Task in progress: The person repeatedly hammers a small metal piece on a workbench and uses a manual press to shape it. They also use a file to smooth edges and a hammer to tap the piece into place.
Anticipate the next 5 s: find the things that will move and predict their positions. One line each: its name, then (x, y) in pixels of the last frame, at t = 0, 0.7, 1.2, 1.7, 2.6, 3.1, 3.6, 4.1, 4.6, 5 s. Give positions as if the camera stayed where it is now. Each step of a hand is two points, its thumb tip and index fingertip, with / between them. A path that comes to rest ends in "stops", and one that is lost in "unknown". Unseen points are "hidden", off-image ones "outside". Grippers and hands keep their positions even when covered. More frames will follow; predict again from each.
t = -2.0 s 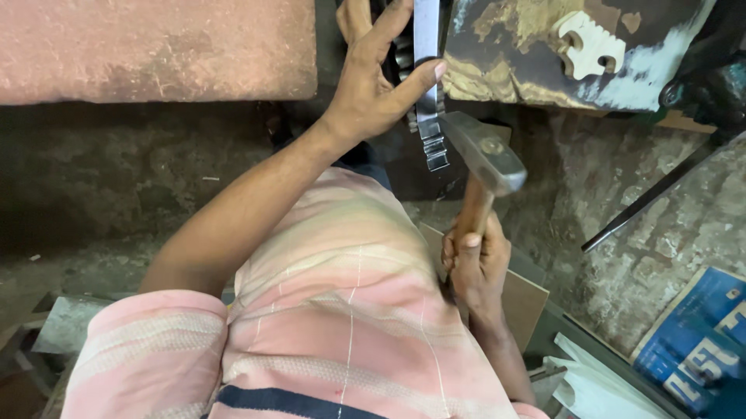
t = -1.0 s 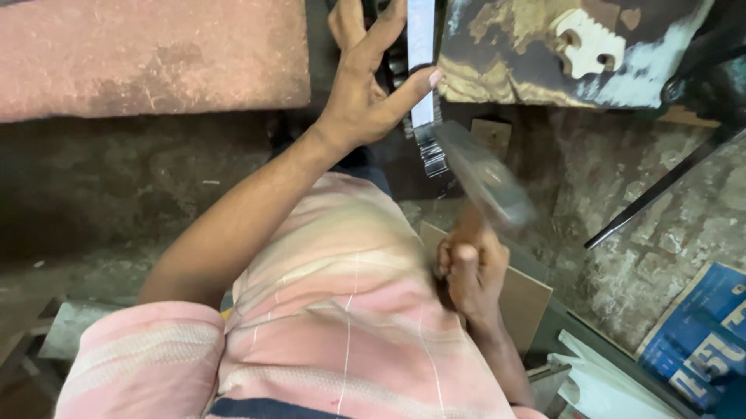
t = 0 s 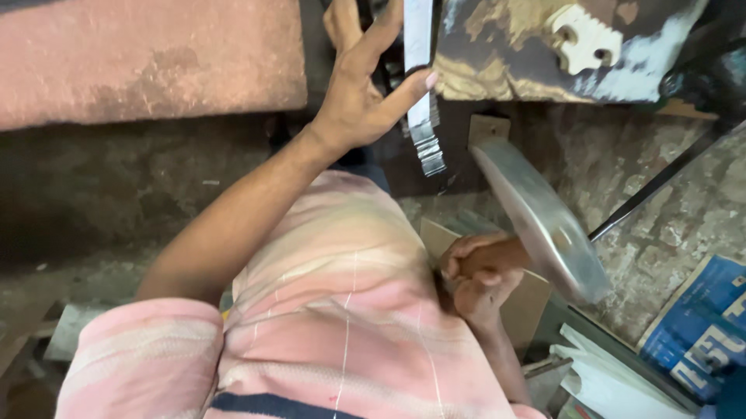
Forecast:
wooden-handled hammer: (501, 254) (472, 199) (618, 125) (641, 115) stops
steel strip with crimped end: (418, 79) (424, 63) (545, 128) (588, 8) hidden hidden (646, 109) outside outside outside
white ornate cut-out template: (585, 40) (585, 40) (585, 40) (591, 51) (547, 71) (552, 68) (563, 88) stops
steel press lever: (659, 180) (659, 180) (659, 180) (659, 180) (659, 180) (659, 180) (659, 180) (603, 232) (584, 280) (576, 260)
left hand: (428, 78)/(409, 2) (432, 81)/outside (524, 142)/(549, 123) (564, 25)/(579, 7) (565, 52)/(573, 29) (595, 41)/(614, 5) (645, 52)/(638, 77) outside outside outside
right hand: (477, 250)/(459, 245) (474, 225)/(457, 237) (607, 138)/(625, 139) (591, 80)/(653, 23) (569, 78)/(592, 36) (598, 45)/(612, 24) (725, 55)/outside (593, 244)/(601, 255) (594, 322)/(601, 328) (578, 289)/(584, 306)

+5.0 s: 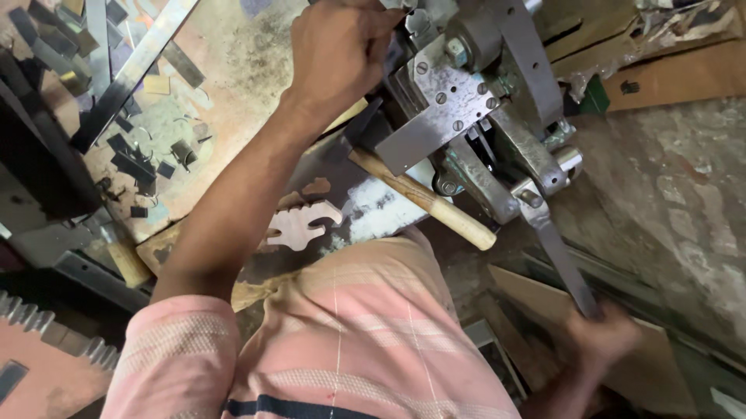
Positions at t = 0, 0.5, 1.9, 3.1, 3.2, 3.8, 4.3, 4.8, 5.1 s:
wooden-handled hammer: (414, 192) (414, 192) (414, 192) (414, 192) (414, 192) (339, 148) (138, 356) (101, 399) (138, 333)
steel strip with crimped end: (406, 19) hidden hidden hidden hidden (98, 382) (86, 396) outside outside
white ornate cut-out template: (302, 225) (302, 225) (270, 204) (280, 228) (270, 240) (279, 247) stops
steel press lever: (562, 258) (549, 232) (513, 230) stops
left hand: (384, 29)/(402, 20) (370, 25)/outside (213, 248)/(195, 222) (231, 252)/(222, 228) (226, 275)/(204, 249) (162, 392)/(155, 389) (140, 397)/(135, 394) (114, 415)/(108, 412) outside
right hand: (574, 299)/(594, 318) (552, 279)/(571, 289) (270, 235)/(250, 208) (233, 250)/(219, 236) (217, 249)/(207, 239) (302, 190)/(303, 165) (131, 401)/(103, 400) outside (134, 385)/(100, 397)

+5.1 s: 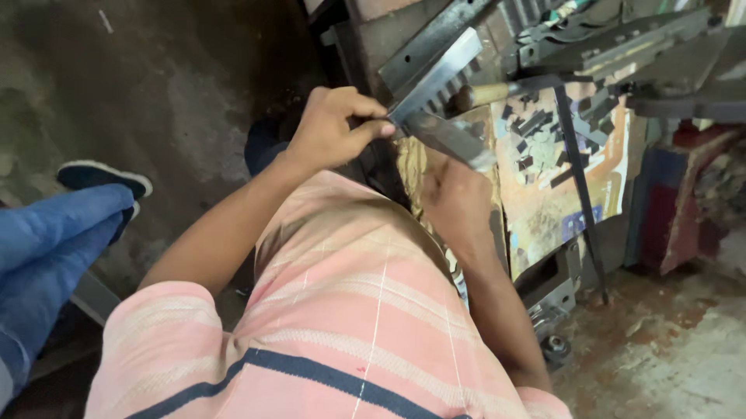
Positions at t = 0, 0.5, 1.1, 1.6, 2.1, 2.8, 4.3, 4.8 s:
wooden-handled hammer: (443, 163) (533, 263) (529, 281) stops
steel strip with crimped end: (431, 79) (545, 248) hidden hidden hidden hidden hidden (577, 324)
white ornate cut-out template: (467, 277) (467, 277) (494, 281) (478, 275) (475, 276) (480, 277) (496, 285) (496, 285)
steel press lever: outside outside outside outside outside outside outside (421, 411)
small flat metal piece: hidden hidden hidden hidden hidden (481, 288) (490, 312) (468, 290)
left hand: (391, 134)/(386, 119) (519, 280)/(545, 235) (504, 262)/(523, 257) (482, 268)/(501, 261) (480, 265)/(497, 258) (475, 263)/(495, 256) (494, 250)/(507, 246) (568, 316)/(577, 314)
right hand: (435, 172)/(446, 145) (529, 272)/(536, 266) (497, 300)/(531, 293) (474, 282)/(504, 269) (491, 293)/(508, 284) (506, 298)/(515, 285) (511, 313)/(527, 314) (416, 410)/outside

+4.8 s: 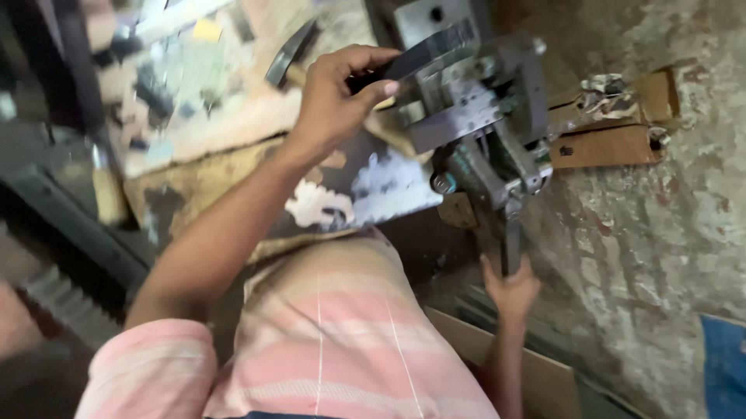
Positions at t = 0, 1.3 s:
steel strip with crimped end: (417, 58) (460, 24)
steel press lever: (512, 242) (504, 298)
left hand: (393, 80)/(400, 53) (437, 30)/(449, 25)
right hand: (497, 257)/(517, 268) (514, 333)/(526, 346)

